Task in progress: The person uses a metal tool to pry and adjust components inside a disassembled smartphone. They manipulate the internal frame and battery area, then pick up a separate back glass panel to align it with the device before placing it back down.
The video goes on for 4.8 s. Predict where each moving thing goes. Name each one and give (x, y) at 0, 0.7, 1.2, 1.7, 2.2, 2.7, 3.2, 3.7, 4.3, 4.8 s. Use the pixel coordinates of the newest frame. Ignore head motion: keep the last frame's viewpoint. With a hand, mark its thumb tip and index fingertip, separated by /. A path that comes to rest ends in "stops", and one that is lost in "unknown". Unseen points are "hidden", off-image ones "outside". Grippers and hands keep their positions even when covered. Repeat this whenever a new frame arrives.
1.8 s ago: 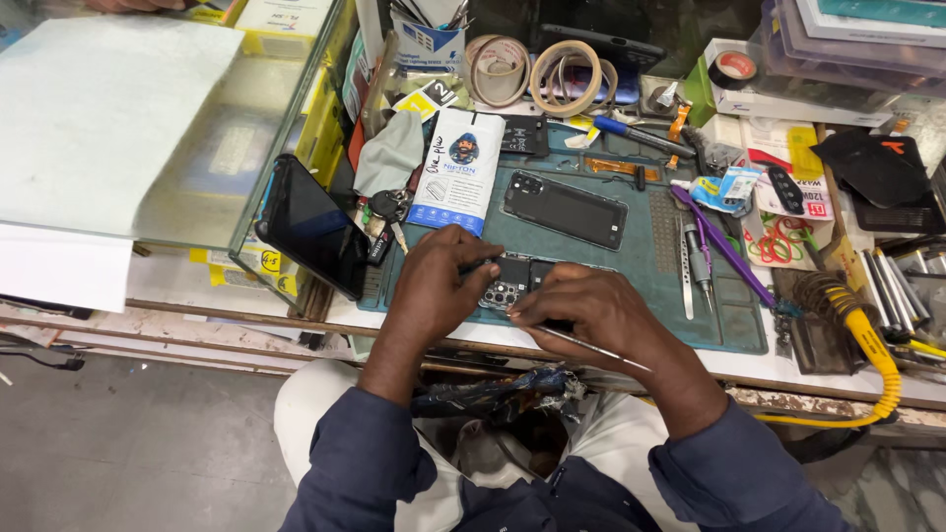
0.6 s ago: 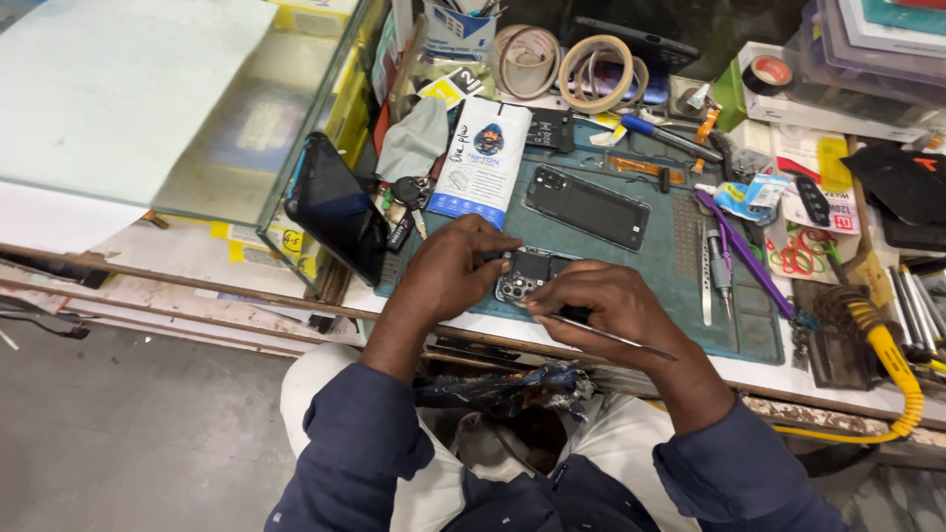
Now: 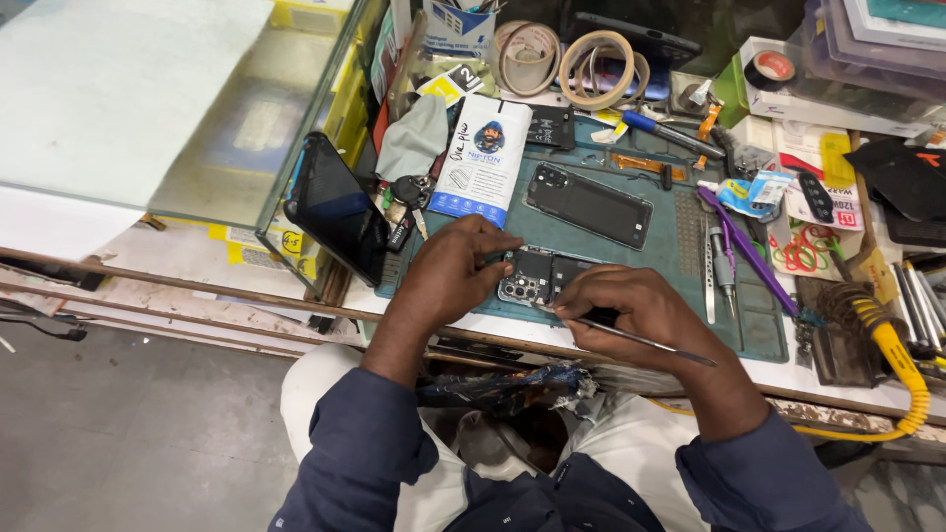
opened smartphone with exposed internals: (554, 282) (553, 283) (559, 279) (576, 283) (592, 276) (603, 272) (612, 271) (612, 288) (617, 282) (614, 281)
thin metal pry tool: (633, 337) (634, 333) (591, 343) (692, 348) (679, 326) (683, 319) (685, 324) (710, 335) (677, 382) (679, 394)
left hand: (509, 271)/(519, 243) (498, 264)/(517, 241) (492, 256)/(517, 234) (518, 306)/(531, 234) (554, 316)/(542, 245) (575, 324)/(552, 248) (591, 323)/(561, 274) (600, 356)/(568, 272) (604, 348)/(552, 275) (593, 346)/(550, 277)
right hand: (568, 332)/(567, 315) (566, 329)/(567, 318) (536, 322)/(534, 309) (635, 315)/(643, 283) (644, 295)/(643, 267) (651, 288)/(648, 263) (653, 291)/(650, 266) (683, 295)/(671, 272) (619, 361)/(621, 345) (622, 375)/(616, 357)

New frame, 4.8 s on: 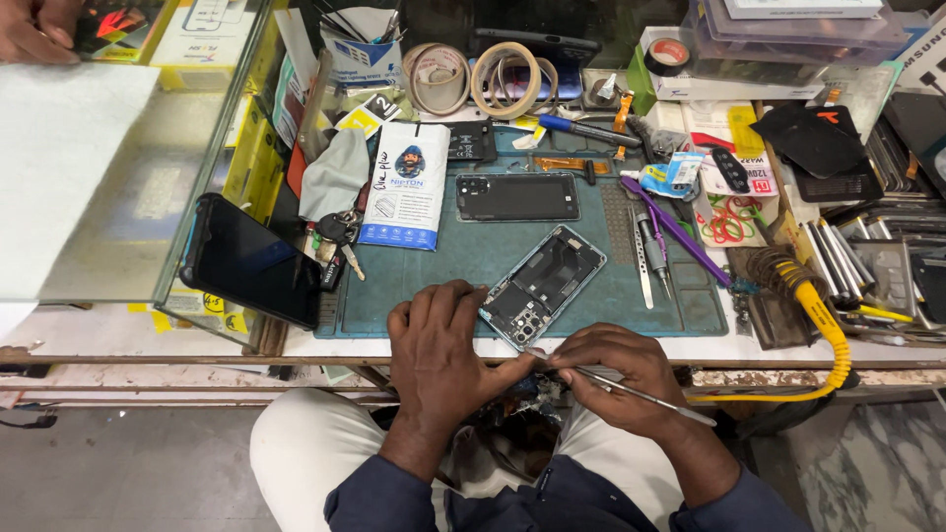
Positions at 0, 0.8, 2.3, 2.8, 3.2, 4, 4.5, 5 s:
thin metal pry tool: (621, 387) (622, 389) (611, 381) (590, 382) (587, 376) (591, 383) (621, 400) (640, 391)
right hand: (566, 377)/(556, 361) (562, 380)/(556, 368) (547, 364)/(540, 351) (530, 361)/(527, 342) (528, 357)/(527, 340) (528, 358)/(529, 347) (563, 387)/(558, 372) (581, 363)/(576, 350)

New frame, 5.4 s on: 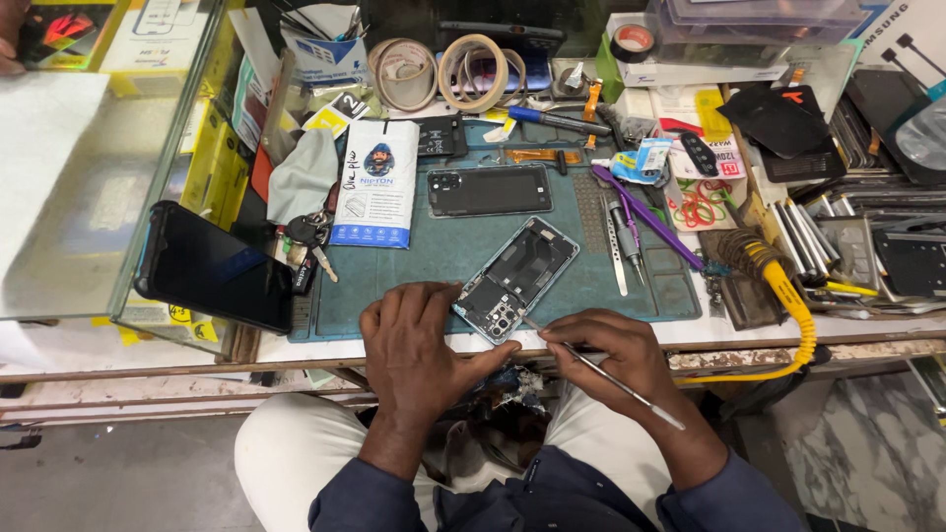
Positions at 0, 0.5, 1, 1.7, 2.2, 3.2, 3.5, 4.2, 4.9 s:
thin metal pry tool: (603, 374) (619, 356) (631, 337) (646, 331) (602, 350) (592, 350) (599, 330) (650, 303) (652, 312)
left hand: (514, 347)/(456, 292) (514, 343)/(457, 289) (512, 344)/(454, 292) (513, 342)/(455, 290) (514, 343)/(455, 286) (519, 359)/(463, 274) (507, 353)/(462, 276) (485, 355)/(466, 280) (484, 352)/(468, 272)
right hand: (555, 352)/(551, 335) (564, 327)/(562, 311) (574, 309)/(567, 300) (587, 278)/(575, 266) (557, 307)/(558, 294) (564, 309)/(556, 293) (568, 300)/(557, 280) (612, 289)/(599, 270) (587, 321)/(580, 308)

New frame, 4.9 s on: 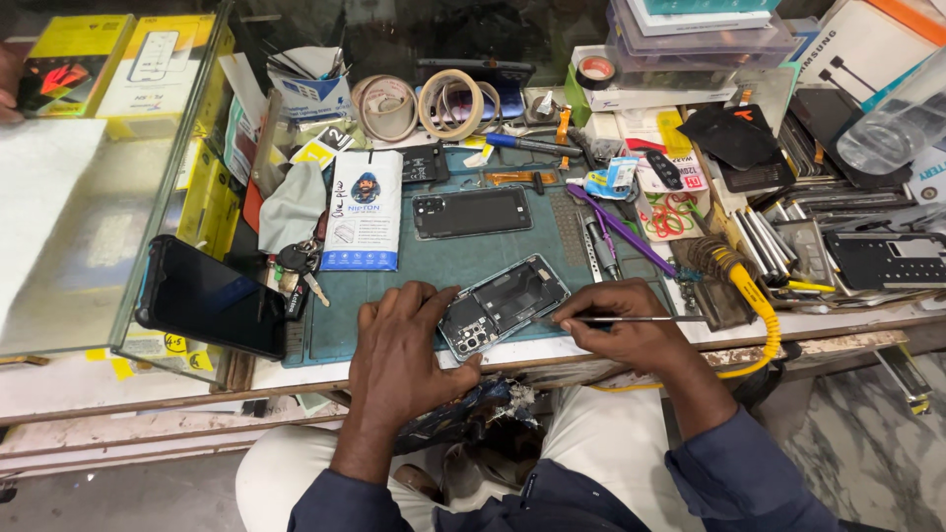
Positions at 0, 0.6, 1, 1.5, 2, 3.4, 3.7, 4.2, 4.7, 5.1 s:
thin metal pry tool: (628, 318) (611, 331) (624, 322) (623, 326) (643, 310) (575, 339) (570, 342) (553, 354) (628, 317) (652, 306)
right hand: (569, 330)/(561, 319) (557, 342)/(550, 329) (566, 327)/(559, 316) (565, 335)/(558, 323) (584, 313)/(578, 305) (521, 354)/(515, 342) (515, 358)/(511, 347) (494, 370)/(487, 358) (576, 324)/(571, 313) (600, 304)/(600, 295)

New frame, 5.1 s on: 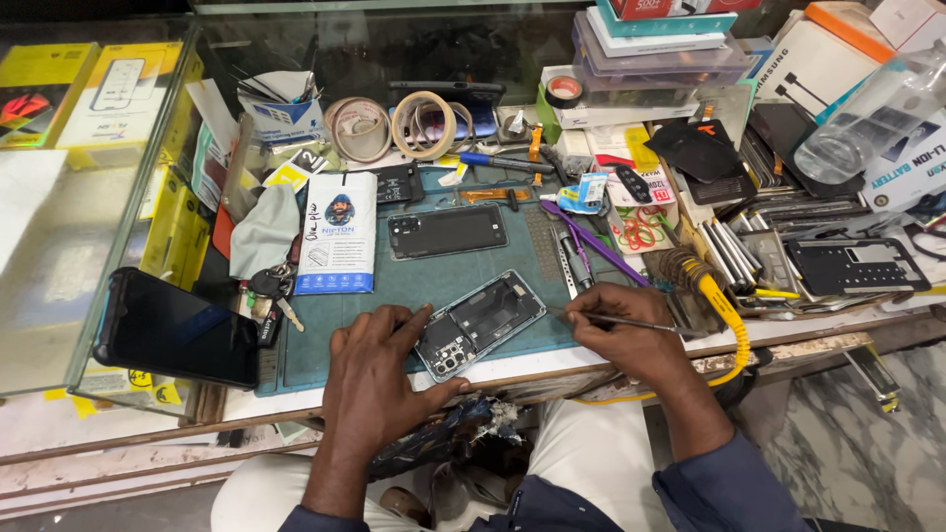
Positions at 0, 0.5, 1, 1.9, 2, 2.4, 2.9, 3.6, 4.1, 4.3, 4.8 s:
opened smartphone with exposed internals: (479, 325) (494, 316) (490, 314) (493, 317) (492, 317) (497, 317) (475, 306) (455, 314) stops
thin metal pry tool: (624, 321) (632, 324) (604, 316) (583, 299) (587, 299) (566, 300) (592, 316) (601, 313) (593, 324) (564, 317) (562, 320)
left hand: (461, 391)/(425, 306) (506, 359)/(451, 289) (497, 358)/(449, 292) (499, 358)/(452, 299) (499, 358)/(451, 300) (491, 363)/(461, 289) (449, 297)/(422, 243) (427, 285)/(418, 283) (430, 287)/(414, 296) stops
right hand: (573, 320)/(573, 311) (572, 313)/(572, 306) (553, 302)/(554, 287) (540, 282)/(544, 276) (544, 283)/(547, 278) (531, 288)/(529, 260) (530, 295)/(528, 269) (546, 295)/(539, 278) (532, 310)/(524, 295) (512, 311)/(505, 297) (506, 312)/(498, 294)

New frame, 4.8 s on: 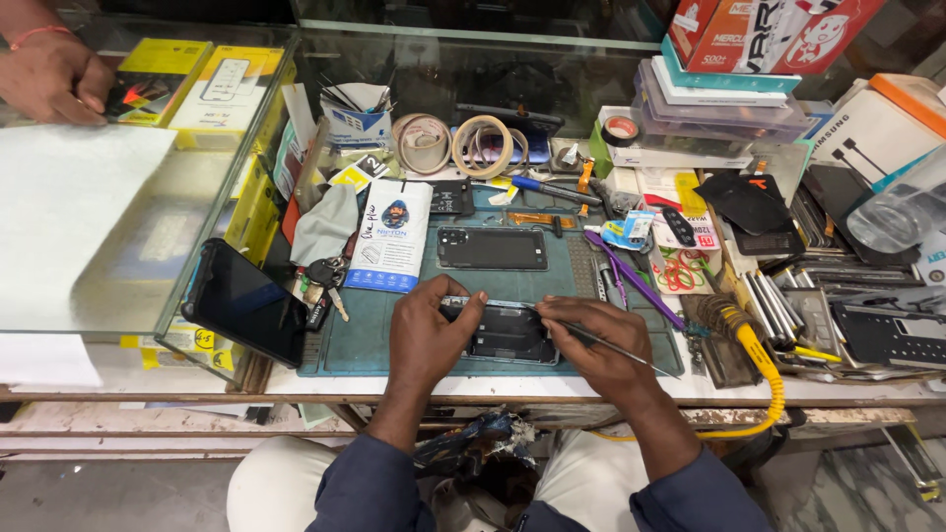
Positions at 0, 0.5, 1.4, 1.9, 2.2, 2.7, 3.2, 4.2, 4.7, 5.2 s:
thin metal pry tool: (606, 343) (613, 338) (607, 331) (598, 331) (588, 334) (573, 333) (578, 331) (575, 331) (580, 325) (536, 340)
left hand: (482, 295)/(462, 303) (482, 297)/(463, 303) (482, 297)/(463, 305) (473, 312)/(469, 297) (486, 325)/(468, 295) stops
right hand: (551, 328)/(546, 309) (554, 323)/(550, 307) (554, 323)/(549, 307) (546, 310)/(542, 291) (531, 323)/(530, 310) (519, 324)/(518, 308) (522, 324)/(523, 311) (519, 324)/(520, 311) (524, 315)/(523, 303) (488, 306)/(493, 297)

